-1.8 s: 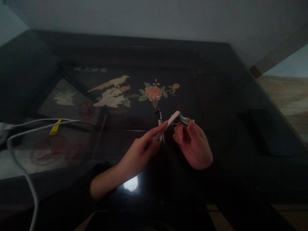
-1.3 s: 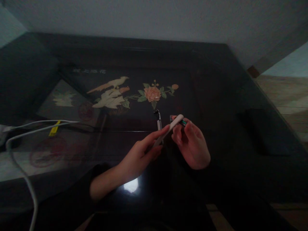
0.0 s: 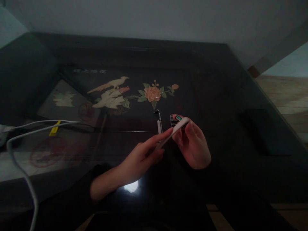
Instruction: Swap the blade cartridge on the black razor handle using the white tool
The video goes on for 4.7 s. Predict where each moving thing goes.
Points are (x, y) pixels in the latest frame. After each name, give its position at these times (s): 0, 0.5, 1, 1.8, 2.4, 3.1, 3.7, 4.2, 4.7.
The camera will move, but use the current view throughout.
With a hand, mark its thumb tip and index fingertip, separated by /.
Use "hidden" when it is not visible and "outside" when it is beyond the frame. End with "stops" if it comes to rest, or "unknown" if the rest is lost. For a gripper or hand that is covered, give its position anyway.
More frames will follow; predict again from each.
white toothbrush: (172, 133) (166, 128) (168, 130) (165, 128) (170, 133) (165, 127) (169, 131) (169, 132) (165, 128)
left hand: (163, 151)/(170, 130) (160, 145)/(166, 125) (161, 148)/(167, 127) (159, 144)/(164, 124) (162, 151)/(169, 128) (159, 145)/(165, 124) (163, 149)/(169, 127) (162, 148)/(170, 128) (160, 145)/(165, 124)
right hand: (187, 120)/(175, 118) (189, 121)/(181, 128) (188, 120)/(178, 122) (188, 121)/(181, 130) (187, 120)/(174, 117) (189, 119)/(179, 129) (188, 120)/(176, 118) (187, 121)/(175, 119) (188, 120)/(180, 128)

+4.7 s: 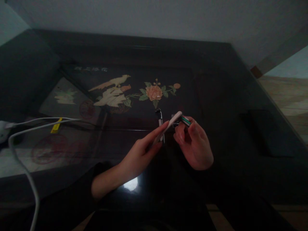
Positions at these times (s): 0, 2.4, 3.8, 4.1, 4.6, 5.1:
white toothbrush: (167, 127) hidden (175, 134) (173, 132) (167, 127) (172, 131)
right hand: (191, 119)/(183, 127) (190, 119)/(179, 120) (192, 120)/(177, 117) (191, 119)/(177, 118) (193, 119)/(184, 129) (191, 119)/(178, 119)

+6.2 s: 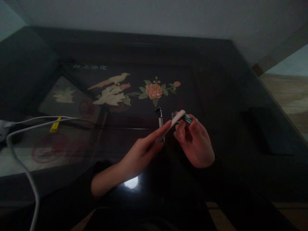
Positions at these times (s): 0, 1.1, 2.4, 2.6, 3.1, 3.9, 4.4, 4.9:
white toothbrush: (169, 126) (168, 125) (172, 128) (172, 128) (171, 127) (175, 132) (170, 127) (170, 127)

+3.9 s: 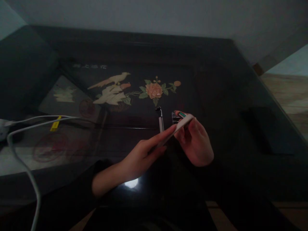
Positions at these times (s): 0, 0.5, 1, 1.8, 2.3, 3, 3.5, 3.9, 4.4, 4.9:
white toothbrush: (175, 131) (170, 126) (170, 126) (172, 129) (173, 130) (167, 125) (176, 131) (173, 129) (170, 127) (176, 131)
right hand: (193, 117)/(178, 115) (193, 116)/(180, 119) (193, 117)/(181, 118) (193, 116)/(184, 124) (192, 117)/(178, 114) (192, 117)/(183, 124) (192, 118)/(179, 115) (193, 117)/(183, 122) (192, 117)/(182, 121) (192, 118)/(179, 114)

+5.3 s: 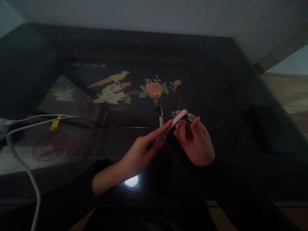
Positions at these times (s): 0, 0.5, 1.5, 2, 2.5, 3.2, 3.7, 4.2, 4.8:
white toothbrush: (171, 126) (163, 121) (151, 116) (159, 127) (153, 124) (155, 126) (156, 128) (151, 131) (142, 129)
razor blade cartridge with green strip: (189, 118) (187, 115) (164, 129) (158, 136) (157, 134) (164, 132) (167, 132) (161, 142) (159, 147)
left hand: (163, 143)/(170, 122) (159, 137)/(162, 115) (158, 133)/(158, 126) (158, 140)/(161, 134) (158, 138)/(160, 132) (162, 139)/(159, 132) (163, 140)/(159, 135) (166, 146)/(159, 141) (168, 152)/(162, 144)
right hand: (194, 114)/(180, 118) (195, 113)/(180, 117) (168, 127)/(160, 132) (162, 133)/(155, 140) (161, 133)/(157, 136) (162, 133)/(165, 140) (164, 132)/(168, 141) (171, 138)/(153, 146) (172, 148)/(147, 146)

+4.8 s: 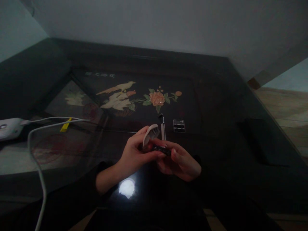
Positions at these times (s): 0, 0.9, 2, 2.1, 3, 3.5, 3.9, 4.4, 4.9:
white toothbrush: (147, 133) (148, 118) (168, 131) (168, 131) (170, 134) (170, 134) (168, 132) stops
razor blade cartridge with green strip: (162, 150) (175, 137) (183, 125) (183, 126) (183, 126) (184, 126) stops
left hand: (169, 154)/(164, 148) (155, 133)/(160, 123) (162, 143)/(167, 128) (162, 143)/(167, 128) (164, 146)/(170, 131) (163, 145)/(170, 131) (162, 143)/(168, 128) stops
right hand: (173, 150)/(150, 149) (183, 137)/(165, 133) (188, 123)/(177, 123) (187, 123)/(177, 123) (187, 124)/(177, 122) (188, 124)/(177, 123) (189, 124)/(179, 124) (189, 125)/(179, 121) (191, 124)/(181, 123)

